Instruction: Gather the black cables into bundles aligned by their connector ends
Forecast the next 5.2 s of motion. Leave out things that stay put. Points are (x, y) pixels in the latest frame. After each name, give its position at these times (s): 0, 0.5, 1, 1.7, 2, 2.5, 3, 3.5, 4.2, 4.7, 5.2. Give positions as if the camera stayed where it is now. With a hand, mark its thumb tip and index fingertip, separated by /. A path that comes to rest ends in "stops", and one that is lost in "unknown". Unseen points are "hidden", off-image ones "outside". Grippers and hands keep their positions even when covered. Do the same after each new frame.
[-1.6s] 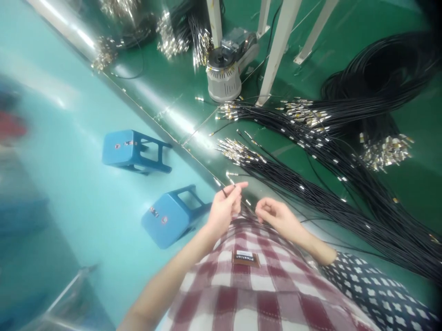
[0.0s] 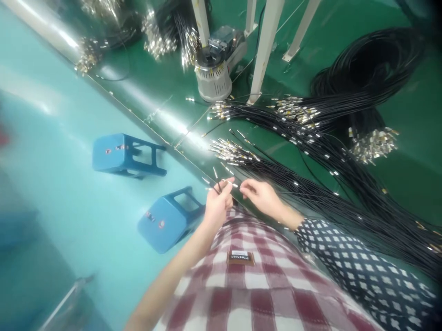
bunch of black cables with metal connectors: (219, 189) (215, 188) (224, 187) (208, 195) (217, 189) (215, 186) (214, 192) (215, 185) (228, 183) (227, 182) (222, 177)
left hand: (233, 184)/(232, 182) (230, 179)/(231, 179) (239, 179)/(243, 178) (218, 185)/(221, 186) (233, 181)/(236, 180) (231, 180)/(236, 179) (222, 180)/(229, 197) (230, 177)/(232, 179) (254, 182)/(247, 187) (253, 181)/(246, 186) (249, 173)/(244, 177)
right hand: (243, 190)/(242, 193) (268, 199)/(268, 197) (243, 198)/(245, 208) (250, 193)/(250, 195) (241, 198)/(241, 197) (253, 205)/(251, 206) (246, 183)/(246, 186) (254, 196)/(256, 200) (268, 210)/(269, 212) (270, 204)/(266, 207) (268, 200)/(263, 202)

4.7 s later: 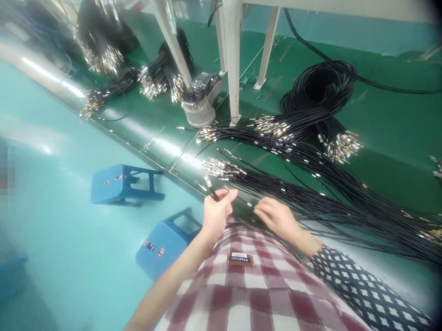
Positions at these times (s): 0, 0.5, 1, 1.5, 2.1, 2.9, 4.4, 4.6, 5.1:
bunch of black cables with metal connectors: (214, 196) (208, 192) (212, 191) (214, 188) (234, 186) (234, 190) (241, 195) stops
left hand: (235, 191)/(232, 197) (230, 185)/(229, 190) (228, 185)/(233, 186) (226, 181)/(228, 192) (255, 187)/(253, 184) (258, 191)/(258, 182) (269, 198)/(269, 199) (270, 202)/(269, 205) (271, 202)/(269, 195)
right hand: (257, 211)/(256, 215) (256, 209)/(253, 211) (237, 204)/(236, 215) (257, 181)/(257, 182) (259, 195)/(258, 193) (269, 195)/(265, 205) (279, 206)/(272, 217) (284, 205)/(276, 217) (284, 208)/(276, 222)

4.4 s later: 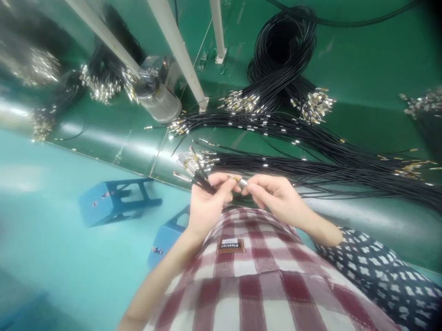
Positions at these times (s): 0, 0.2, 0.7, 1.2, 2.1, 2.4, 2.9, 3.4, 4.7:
bunch of black cables with metal connectors: (206, 185) (210, 186) (207, 185) (208, 183) (215, 186) (215, 187) (212, 185) (212, 187) (184, 199)
left hand: (236, 181)/(238, 181) (238, 184)/(239, 187) (238, 184)/(237, 177) (234, 177)/(237, 179) (235, 176)/(231, 191) (238, 177)/(234, 190) (236, 177)/(233, 190) (225, 180)/(232, 173) (195, 187)/(199, 184)
right hand: (247, 186)/(245, 198) (249, 184)/(248, 198) (250, 187)/(248, 202) (246, 184)/(246, 200) (244, 186)/(243, 197) (241, 184)/(243, 198) (243, 187)/(243, 200) (227, 190)/(227, 198) (234, 191)/(237, 194)

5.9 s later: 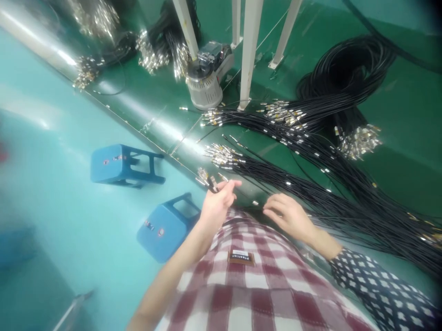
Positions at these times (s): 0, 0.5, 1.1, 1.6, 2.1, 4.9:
bunch of black cables with metal connectors: (213, 188) (211, 182) (213, 188) (220, 178) (219, 180) (217, 189)
left hand: (234, 181)/(240, 184) (229, 172)/(236, 175) (217, 175)/(221, 200) (242, 171)/(245, 171) (228, 167)/(233, 167) (223, 178)/(231, 180)
right hand: (263, 210)/(261, 208) (259, 199)/(254, 198) (250, 177)/(252, 178) (271, 200)/(271, 205) (320, 214)/(322, 198) (420, 258)/(412, 266)

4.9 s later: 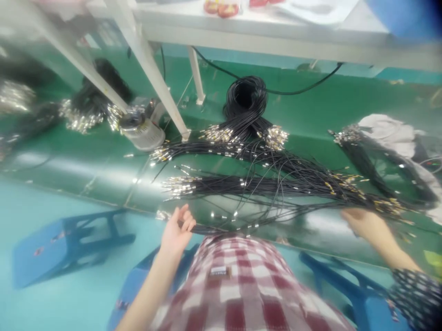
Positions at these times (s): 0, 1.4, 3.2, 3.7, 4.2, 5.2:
bunch of black cables with metal connectors: (177, 222) (192, 203) (207, 180) (183, 182) (201, 204) (186, 214)
left hand: (181, 209)/(187, 207) (214, 196)/(216, 195) (236, 173)/(242, 179) (204, 168)/(210, 171) (228, 198)/(233, 197) (210, 201)/(211, 202)
right hand: (335, 203)/(335, 210) (231, 208)/(229, 211) unknown

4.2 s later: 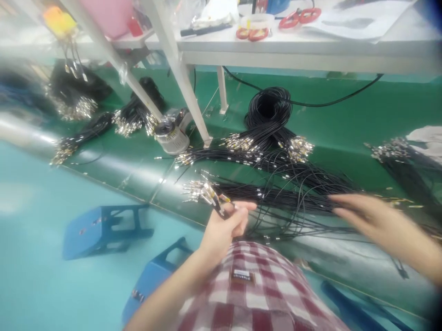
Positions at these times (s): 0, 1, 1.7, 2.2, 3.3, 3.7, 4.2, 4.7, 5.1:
bunch of black cables with metal connectors: (222, 211) (207, 217) (207, 218) (200, 215) (190, 211) (191, 218) (192, 214) (187, 215) (188, 219)
left hand: (248, 208)/(253, 207) (230, 208)/(230, 210) (232, 210)/(232, 212) (217, 203)/(222, 202) (202, 199)/(205, 200) (200, 203)/(204, 206) (206, 202)/(210, 202) (204, 203)/(210, 204) (200, 207)/(208, 207)

